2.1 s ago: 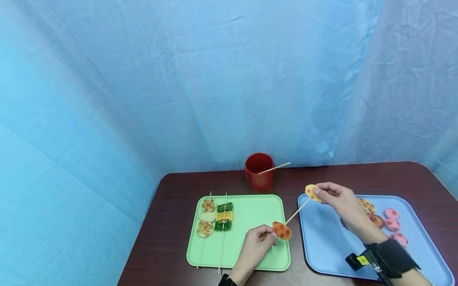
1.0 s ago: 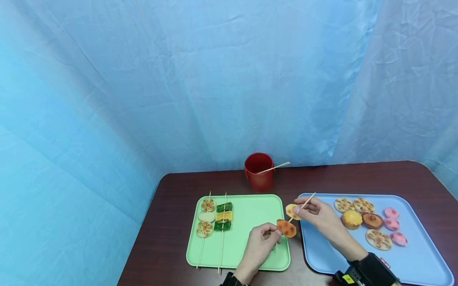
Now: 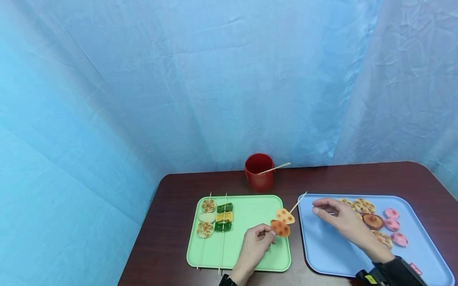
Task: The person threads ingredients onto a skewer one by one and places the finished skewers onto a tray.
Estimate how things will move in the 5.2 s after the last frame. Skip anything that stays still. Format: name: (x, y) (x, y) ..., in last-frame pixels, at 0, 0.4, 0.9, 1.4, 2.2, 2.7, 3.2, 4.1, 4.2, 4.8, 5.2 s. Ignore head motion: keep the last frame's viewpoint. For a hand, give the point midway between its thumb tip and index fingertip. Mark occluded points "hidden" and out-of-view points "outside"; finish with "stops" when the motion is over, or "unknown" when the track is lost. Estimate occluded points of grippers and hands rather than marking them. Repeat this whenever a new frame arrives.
round yellow food piece: (353, 220) (353, 220) (351, 220) (351, 220) (349, 222) (343, 212) (331, 202) (317, 191) (316, 191) (310, 195) (302, 204)
right hand: (313, 205) (340, 204) (349, 213) (347, 217) (343, 222) (335, 210) (329, 197) (319, 184) (318, 185) (309, 188) (302, 196)

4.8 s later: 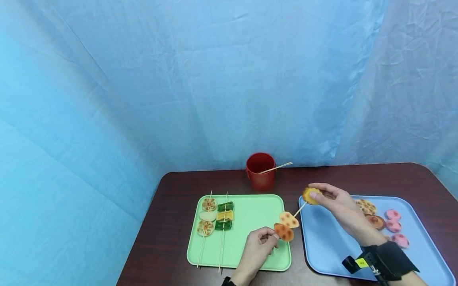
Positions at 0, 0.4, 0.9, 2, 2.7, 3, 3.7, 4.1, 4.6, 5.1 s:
wooden skewer: (291, 221) (291, 219) (290, 218) (285, 219) stops
orange-brown spotted food piece: (284, 232) (286, 230) (284, 229) (279, 229) stops
pale spotted triangular food piece: (289, 220) (290, 217) (289, 218) (285, 217) (280, 215) stops
round yellow food piece: (312, 195) (303, 204) (299, 208) (295, 209) (290, 206) stops
lotus root slice: (344, 206) (344, 206) (344, 206) (344, 206) (344, 206) (344, 206) (345, 206) (343, 208) (334, 198) (330, 188)
left hand: (281, 236) (282, 235) (281, 234) (276, 233) stops
right hand: (311, 188) (303, 196) (298, 200) (321, 191) (344, 198) (343, 201) (343, 202) (342, 204) (335, 192) (334, 182)

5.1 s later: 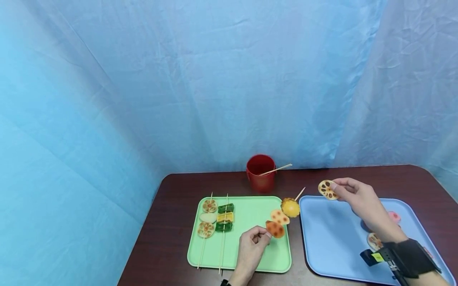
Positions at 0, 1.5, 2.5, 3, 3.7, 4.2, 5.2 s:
wooden skewer: (281, 218) (286, 221) (286, 222) (286, 222) (285, 224) (277, 225) (245, 227)
orange-brown spotted food piece: (276, 230) (280, 231) (281, 233) (280, 233) (281, 235) (274, 238) (245, 235)
pale spotted triangular food piece: (280, 217) (285, 219) (285, 222) (284, 221) (283, 224) (276, 224) (244, 223)
round yellow food piece: (291, 207) (296, 210) (295, 211) (294, 211) (292, 213) (284, 213) (246, 212)
lotus root slice: (328, 189) (309, 192) (303, 197) (302, 197) (299, 197) (289, 197) (247, 199)
left hand: (273, 233) (277, 235) (277, 238) (276, 234) (278, 240) (272, 244) (246, 244)
right hand: (333, 184) (312, 186) (307, 193) (306, 193) (303, 192) (297, 191) (303, 193)

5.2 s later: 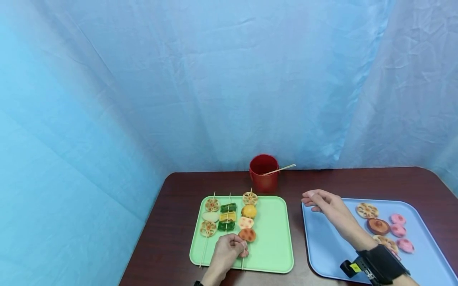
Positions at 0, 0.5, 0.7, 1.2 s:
left hand: (248, 244) (245, 242) (245, 232) (272, 200)
right hand: (307, 193) (309, 195) (311, 195) (310, 176)

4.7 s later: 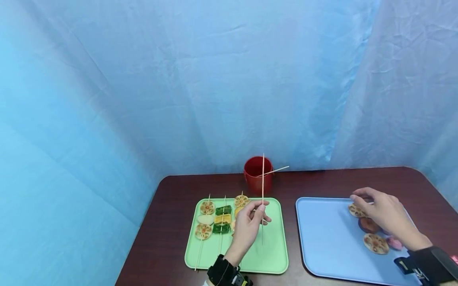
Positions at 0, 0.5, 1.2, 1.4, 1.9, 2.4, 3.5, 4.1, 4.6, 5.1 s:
wooden skewer: (263, 199) (260, 206) (260, 212) (260, 211) (260, 211) (264, 213) (274, 219) stops
lotus root slice: (358, 210) (357, 210) (357, 206) (355, 208) (354, 207) (342, 204) (317, 192) (314, 190) stops
left hand: (268, 205) (261, 210) (260, 214) (260, 214) (260, 213) (262, 215) (271, 222) (273, 225) stops
right hand: (352, 196) (358, 204) (353, 205) (351, 206) (350, 207) (338, 202) (318, 186) stops

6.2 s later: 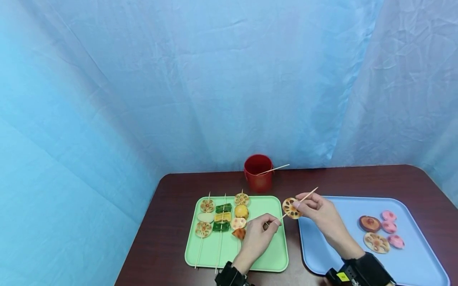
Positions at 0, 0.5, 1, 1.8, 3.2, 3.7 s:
lotus root slice: (292, 208) (286, 215) (280, 215) (278, 216) (278, 217) (281, 221)
brown mushroom cap: (370, 223) (370, 223) (370, 223) (370, 223) (342, 203) (325, 198)
right hand: (296, 199) (289, 205) (333, 199) (364, 222) (341, 194) (328, 192)

